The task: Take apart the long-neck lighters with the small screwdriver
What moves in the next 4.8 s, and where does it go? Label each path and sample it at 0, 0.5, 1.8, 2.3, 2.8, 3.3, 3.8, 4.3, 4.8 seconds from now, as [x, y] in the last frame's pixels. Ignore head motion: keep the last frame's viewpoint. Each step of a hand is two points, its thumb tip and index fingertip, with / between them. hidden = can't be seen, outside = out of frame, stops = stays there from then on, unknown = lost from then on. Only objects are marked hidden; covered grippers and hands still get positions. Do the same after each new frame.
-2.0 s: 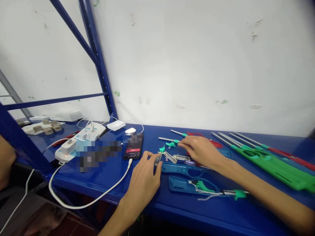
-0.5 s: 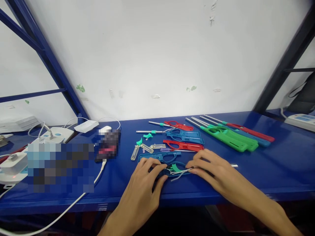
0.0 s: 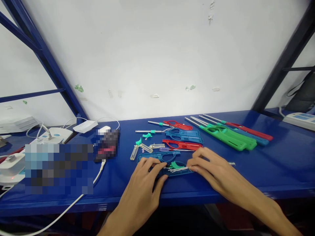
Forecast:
green long-neck lighter: [223, 136] [223, 136] [223, 136] [223, 136] [223, 136] [223, 136] [223, 136] [217, 133] [208, 156]
blue lighter housing half: [169, 170] [169, 170] [170, 169] [161, 155] [154, 141] [152, 142] [150, 141] [150, 141] [146, 138]
metal lighter neck with teal collar and wires: [202, 167] [204, 164] [214, 158] [218, 156] [215, 154] [187, 131] [183, 134] stops
left hand: [163, 174]/[169, 165] [162, 174]/[169, 163] [162, 175]/[170, 169] [154, 161]/[159, 154] [153, 150]/[155, 142] [152, 154]/[156, 151] [150, 153]/[154, 152] [150, 153]/[155, 153] [150, 171]/[163, 170]
right hand: [193, 166]/[187, 170] [195, 162]/[191, 166] [200, 152]/[196, 154] [203, 149]/[200, 149] [201, 151]/[196, 151] [173, 135]/[169, 134] [212, 134]/[216, 135] [219, 136]/[218, 132] [219, 164]/[208, 152]

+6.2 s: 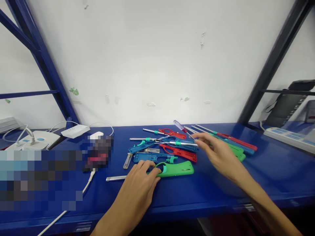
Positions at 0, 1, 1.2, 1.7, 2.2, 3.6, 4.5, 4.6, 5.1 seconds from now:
green long-neck lighter: [162, 170] [168, 176] stops
small screwdriver: [184, 129] [199, 151] [200, 151] [200, 150] [201, 154] [206, 155] [207, 153] stops
left hand: [156, 175]/[162, 175] [158, 179]/[165, 181] stops
right hand: [196, 140]/[192, 141] [196, 166]/[191, 167] [196, 165]/[193, 154] [199, 167]/[210, 138] [199, 169]/[213, 139] [201, 152]/[203, 145] [202, 148]/[198, 144] [205, 144]/[199, 142] [202, 144]/[198, 142]

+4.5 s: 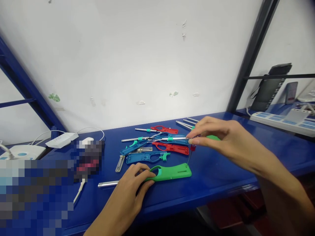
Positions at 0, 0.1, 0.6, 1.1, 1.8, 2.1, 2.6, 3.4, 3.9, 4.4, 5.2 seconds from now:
small screwdriver: [192, 147] [192, 146] [192, 147] [189, 148] [192, 147] [192, 146] [192, 145] [202, 143] [212, 153] stops
right hand: [188, 142]/[185, 139] [191, 138]/[186, 136] [187, 139]/[184, 137] [186, 141]/[181, 139] [188, 143]/[181, 141] [187, 144]/[180, 142] [185, 144]/[182, 141] [198, 136]/[197, 133] [188, 170]/[187, 167] [186, 172]/[186, 169] [179, 159]/[184, 162]

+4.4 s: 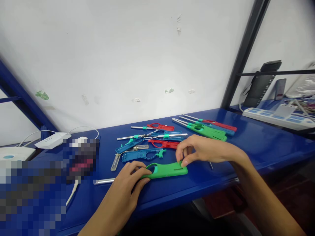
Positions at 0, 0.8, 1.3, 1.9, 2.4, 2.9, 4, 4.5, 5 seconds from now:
blue lighter housing half: [128, 146] [128, 146] [128, 146] [128, 146] [128, 146] hidden hidden [138, 140] [142, 136]
blue lighter cover half: [140, 155] [140, 155] [140, 155] [140, 155] [144, 156] [143, 141] [158, 130] [187, 126] [185, 128]
teal lighter trigger: [160, 153] [160, 153] [160, 153] [159, 155] [167, 155] stops
left hand: [147, 176]/[154, 177] [146, 176]/[154, 176] [146, 176]/[154, 176] [143, 172]/[151, 166] [140, 159]/[143, 159] [134, 149]/[138, 148] [131, 144]/[132, 135] [132, 145]/[133, 143] [131, 137]/[135, 135]
right hand: [180, 168]/[181, 165] [174, 156]/[179, 158] [168, 140]/[161, 140] [163, 155]/[158, 155] [167, 155]/[164, 156] [169, 155]/[165, 155] [176, 129]/[174, 133] [194, 126]/[194, 128] [194, 130]/[193, 129]

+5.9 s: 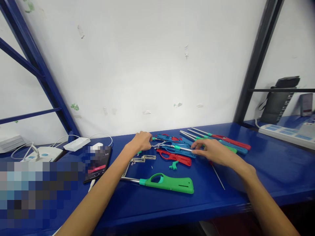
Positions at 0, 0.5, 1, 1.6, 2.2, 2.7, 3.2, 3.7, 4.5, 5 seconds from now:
blue lighter housing half: [164, 138] [164, 138] [164, 138] [164, 138] [164, 138] [164, 138] [165, 137] [174, 134] stops
teal lighter trigger: [174, 165] [174, 165] [174, 165] [174, 165] [175, 165] [153, 160] [149, 161] stops
red lighter housing half: [172, 139] [172, 139] [172, 139] [172, 139] [172, 139] [172, 139] [170, 138] [176, 134] stops
metal lighter neck with teal collar: hidden hidden [157, 144] [148, 142] [148, 142] [151, 142] [154, 143] [155, 142] [147, 142] [147, 142]
right hand: [193, 149]/[193, 150] [195, 152]/[196, 153] [193, 150]/[194, 152] [187, 164]/[189, 164] [188, 150]/[190, 156] [190, 143]/[190, 146] [171, 138]/[169, 134] [178, 135]/[177, 131] [180, 194]/[176, 177] [186, 185]/[180, 176]

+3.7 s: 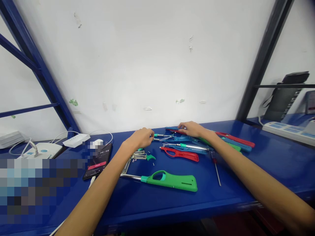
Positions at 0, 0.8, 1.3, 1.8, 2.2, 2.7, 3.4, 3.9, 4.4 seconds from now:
green long-neck lighter: [163, 180] [165, 179] [168, 179] [170, 179] [169, 181] [172, 182] [172, 181] [170, 180] [170, 178]
metal lighter neck with teal collar: [157, 139] [149, 139] stops
left hand: [155, 141]/[154, 136] [159, 186]/[163, 170] [158, 184]/[162, 173] [151, 183]/[157, 177] [151, 182]/[157, 182] [151, 181]/[156, 180] [151, 180]/[157, 176] [150, 179]/[156, 177] [150, 177]/[157, 171]
right hand: [180, 132]/[178, 128] [184, 191]/[179, 174] [189, 183]/[183, 173] [191, 180]/[185, 173] [189, 184]/[184, 178] [190, 181]/[189, 178] [192, 175]/[190, 175] [189, 179]/[189, 176] [187, 175]/[185, 177]

